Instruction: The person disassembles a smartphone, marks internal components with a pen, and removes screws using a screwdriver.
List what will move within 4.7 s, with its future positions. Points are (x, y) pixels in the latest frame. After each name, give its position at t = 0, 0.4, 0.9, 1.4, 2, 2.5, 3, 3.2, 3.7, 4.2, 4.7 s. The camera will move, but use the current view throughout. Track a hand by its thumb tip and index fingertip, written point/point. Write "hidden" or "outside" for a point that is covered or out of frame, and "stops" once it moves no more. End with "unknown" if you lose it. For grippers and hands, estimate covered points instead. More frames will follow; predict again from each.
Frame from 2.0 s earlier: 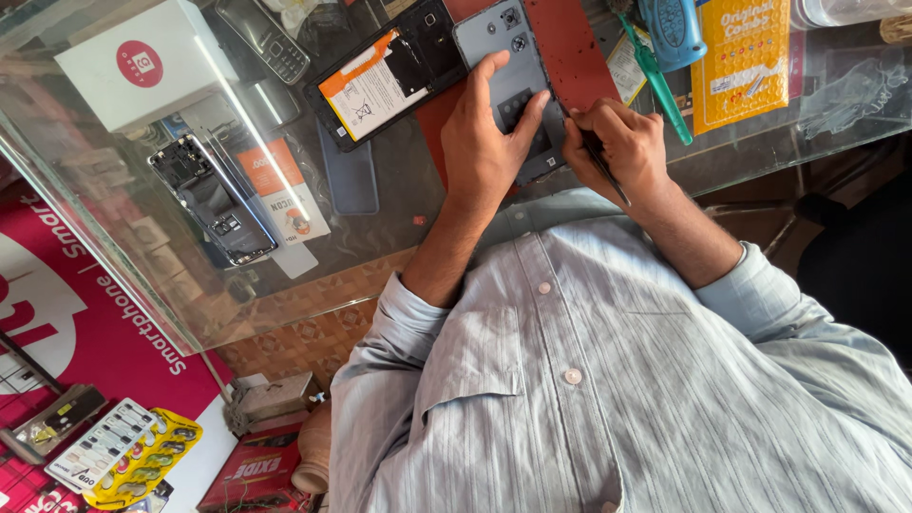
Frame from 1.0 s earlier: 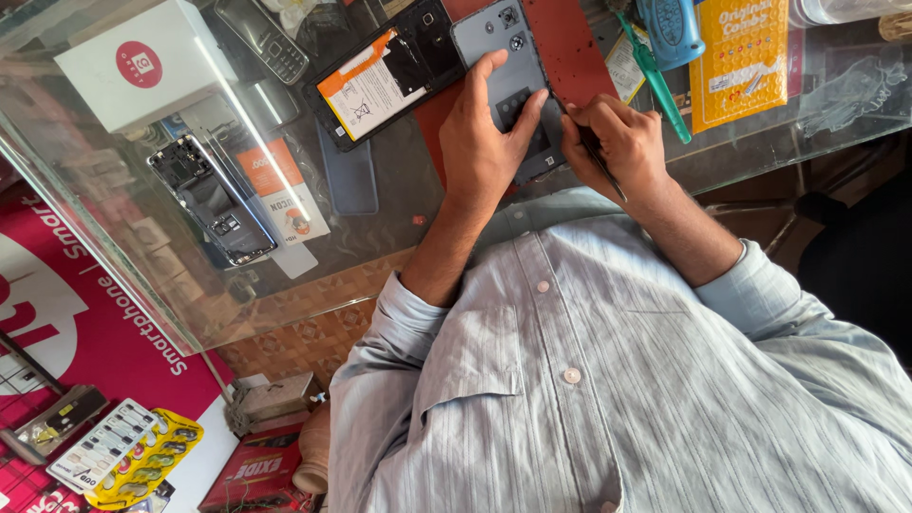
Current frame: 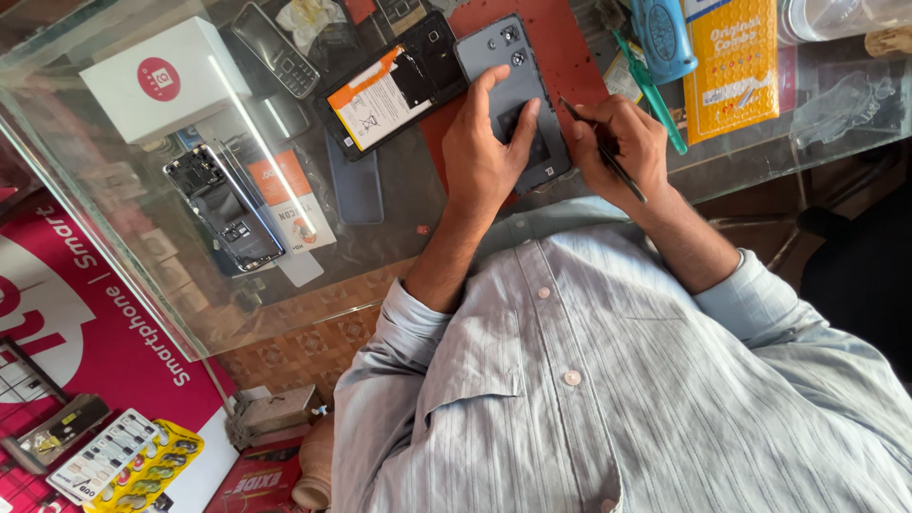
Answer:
thin black pen-like tool: (610, 158) (643, 146) (626, 171) (590, 168) (596, 163) (608, 176) (594, 167) stops
left hand: (536, 101)/(504, 69) (530, 117)/(527, 93) (510, 102)/(506, 107) (530, 108)/(505, 72) (532, 126)/(486, 83) (550, 135)/(533, 80) (540, 147)/(543, 107) (540, 146)/(540, 105) (535, 140)/(548, 108) (541, 133)/(546, 102) (539, 138)/(538, 101)
right hand: (583, 120)/(585, 111) (600, 119)/(590, 117) (582, 138)/(574, 133) (562, 144)/(566, 121) (567, 141)/(577, 126) (578, 144)/(584, 138) (568, 130)/(576, 132) (574, 133)/(577, 128) (567, 128)/(573, 125) stops

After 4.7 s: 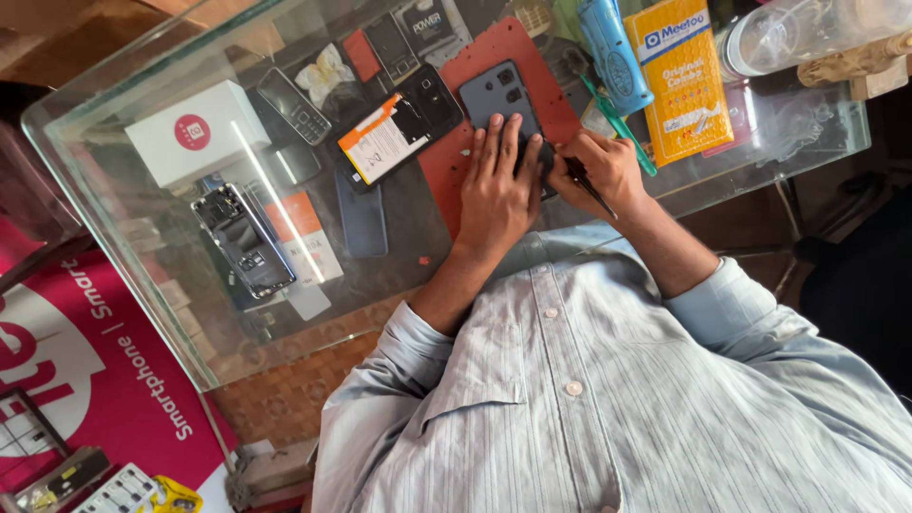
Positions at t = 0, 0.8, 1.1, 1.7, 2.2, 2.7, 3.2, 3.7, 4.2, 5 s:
thin black pen-like tool: (589, 187) (588, 186) (587, 181) (580, 178) (584, 173) (583, 178) (582, 174) (587, 175) (585, 175) (596, 158)
right hand: (558, 157)/(565, 155) (556, 158)/(565, 155) (553, 153)/(562, 150) (551, 150)/(558, 148) (553, 148)/(559, 143) (550, 145)/(557, 141) (551, 145)/(557, 142) (552, 141)/(558, 135) (552, 140)/(558, 137) (564, 127)/(573, 127)

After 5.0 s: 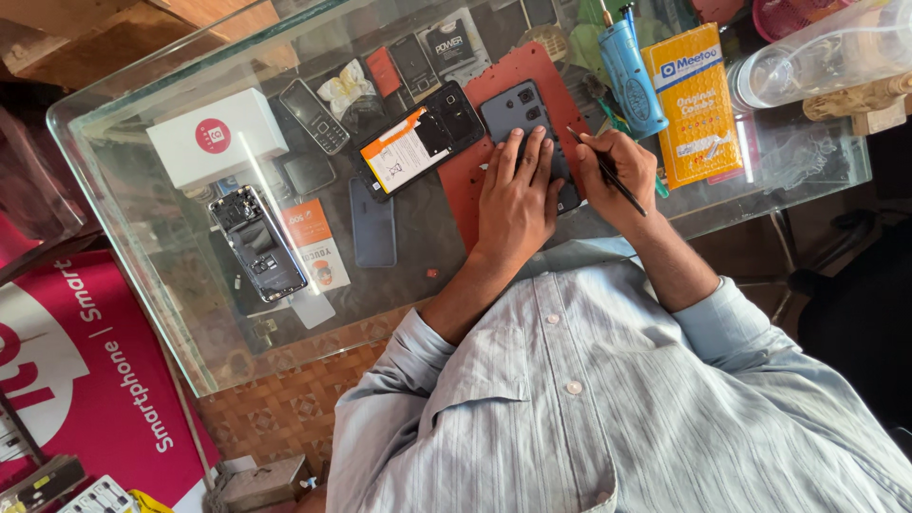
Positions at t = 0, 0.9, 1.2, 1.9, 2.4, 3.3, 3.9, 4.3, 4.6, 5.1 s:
thin black pen-like tool: (610, 175) (599, 210) stops
left hand: (558, 180)/(546, 140) (557, 122)/(546, 129) (533, 97)/(533, 100) (553, 125)/(547, 129) (548, 109)/(545, 113) (546, 122)/(534, 136) (546, 114)/(530, 133) (554, 121)/(541, 129) (548, 127)/(540, 132) (542, 131)/(538, 134)
right hand: (579, 145)/(588, 145) (566, 180)/(574, 179) stops

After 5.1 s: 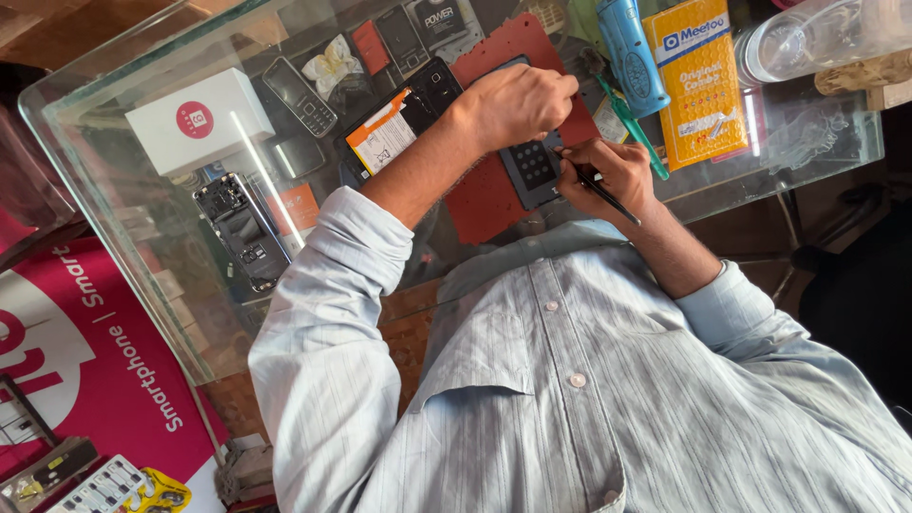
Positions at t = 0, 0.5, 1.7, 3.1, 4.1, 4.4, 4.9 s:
thin black pen-like tool: (606, 194) (611, 181) (591, 161) (602, 155) (582, 164) (595, 164) (589, 162)
left hand: (542, 111)/(537, 114) (512, 42)/(498, 53) (532, 167)/(543, 132) (534, 165)/(545, 130) (533, 162)/(546, 116) (537, 165)/(547, 119) (540, 167)/(549, 116)
right hand: (566, 161)/(576, 161) (573, 147)/(581, 149) (563, 130)/(571, 125) (565, 122)/(577, 118) (563, 137)/(572, 124) (570, 135)/(575, 130) (564, 134)/(572, 132)

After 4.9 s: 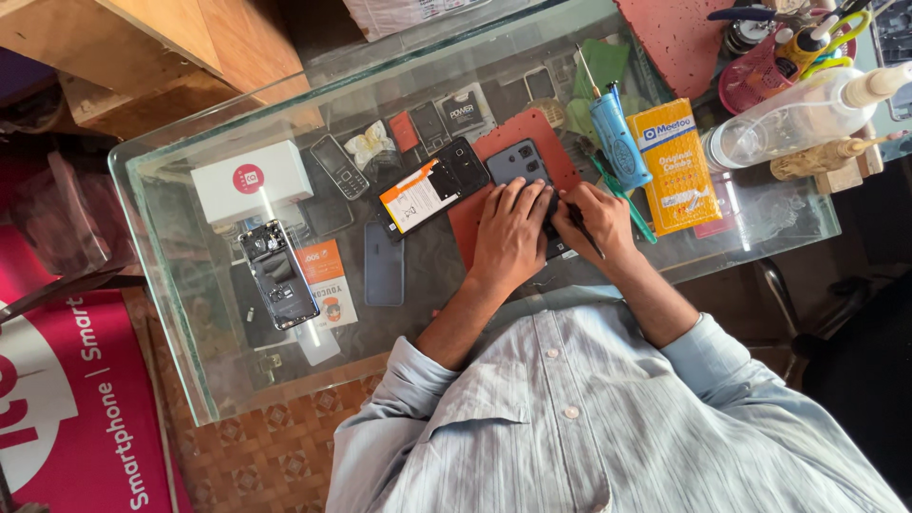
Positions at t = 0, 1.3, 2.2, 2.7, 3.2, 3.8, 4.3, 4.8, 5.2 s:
thin black pen-like tool: (581, 227) (582, 225) (579, 215) (579, 217) (577, 211) (580, 205) stops
right hand: (559, 202)/(566, 201) (563, 201)/(570, 199) (557, 193)/(564, 192) (558, 194)/(565, 192) (556, 189)/(566, 189) (555, 180)/(564, 180) stops

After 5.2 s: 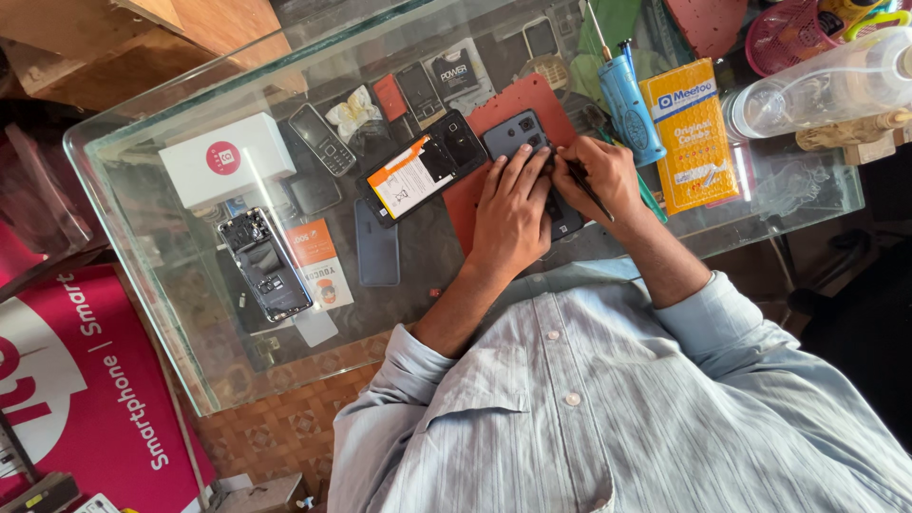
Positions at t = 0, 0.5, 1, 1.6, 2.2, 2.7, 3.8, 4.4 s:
thin black pen-like tool: (587, 188) (583, 190) (583, 182) (591, 188) (586, 186) (582, 186) (585, 189) (597, 247)
left hand: (539, 207)/(544, 176) (537, 208)/(543, 176) (538, 208)/(544, 178) (539, 208)/(545, 178) (538, 205)/(543, 178) (539, 206)/(544, 178) (534, 197)/(542, 173) (541, 213)/(544, 197)
right hand: (556, 161)/(568, 159) (555, 160)/(563, 157) (556, 158)/(568, 159) (558, 157)/(569, 159) (554, 160)/(565, 158) (555, 160)/(565, 159) (556, 166)/(567, 163) (556, 231)/(566, 208)

